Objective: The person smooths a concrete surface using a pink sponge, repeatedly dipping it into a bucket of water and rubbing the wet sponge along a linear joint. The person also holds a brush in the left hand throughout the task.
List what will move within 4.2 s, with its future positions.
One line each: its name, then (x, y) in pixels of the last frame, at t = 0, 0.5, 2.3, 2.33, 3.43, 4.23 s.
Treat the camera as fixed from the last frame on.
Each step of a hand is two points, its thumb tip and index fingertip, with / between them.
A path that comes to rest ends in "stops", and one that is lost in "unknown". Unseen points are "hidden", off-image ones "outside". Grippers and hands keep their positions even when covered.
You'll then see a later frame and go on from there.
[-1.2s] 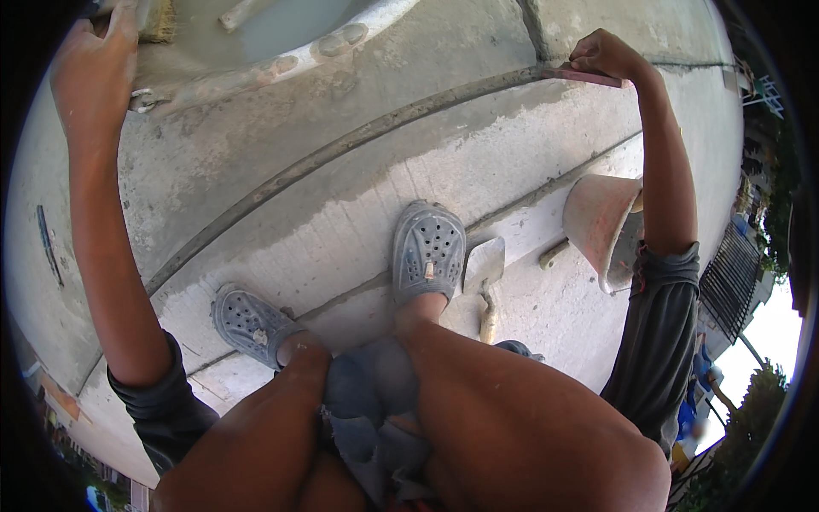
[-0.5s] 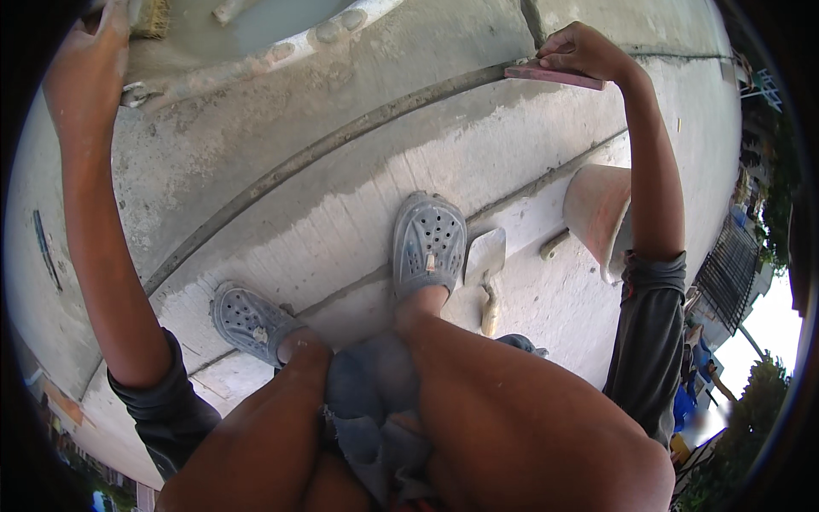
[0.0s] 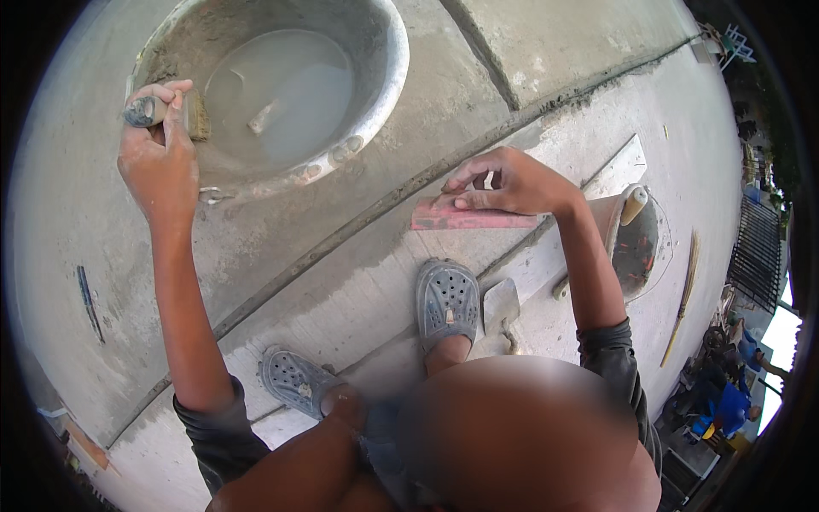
pink rectangular sponge float: (471, 215) (209, 121) (527, 160) (523, 161) (481, 207) (400, 51)
paint brush with blue-tipped handle: (175, 113) (145, 212) (184, 123) (184, 123) (200, 121) (161, 131)
left hand: (170, 97)/(172, 95) (125, 226)/(119, 242) (173, 106)/(174, 99) (172, 106)/(173, 98) (210, 112)/(213, 109) (169, 88)/(173, 88)
right hand: (460, 202)/(450, 183) (252, 65)/(255, 23) (535, 158)/(529, 137) (531, 160)/(525, 138) (489, 210)/(481, 187) (384, 11)/(382, 6)

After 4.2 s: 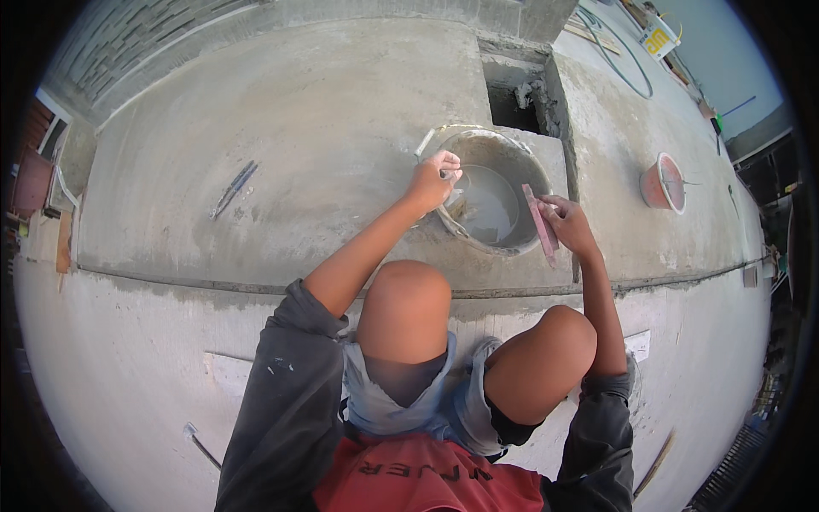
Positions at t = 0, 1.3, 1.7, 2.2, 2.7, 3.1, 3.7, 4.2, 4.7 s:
pink rectangular sponge float: (539, 224) (492, 216) stops
left hand: (457, 169)/(453, 167) (399, 408)/(356, 393) (393, 407)/(328, 355) (380, 393)/(343, 344) (367, 393)/(339, 345) (371, 394)/(343, 344) (373, 395)/(343, 349) (315, 359)/(310, 352) (303, 392)/(302, 385)
right hand: (547, 206)/(545, 200) (581, 202)/(577, 187) (520, 269)/(522, 243) (473, 265)/(482, 235) (461, 278)/(478, 240) (459, 289)/(482, 246) (466, 316)/(503, 267) (483, 420)/(532, 378) (469, 461)/(501, 411)

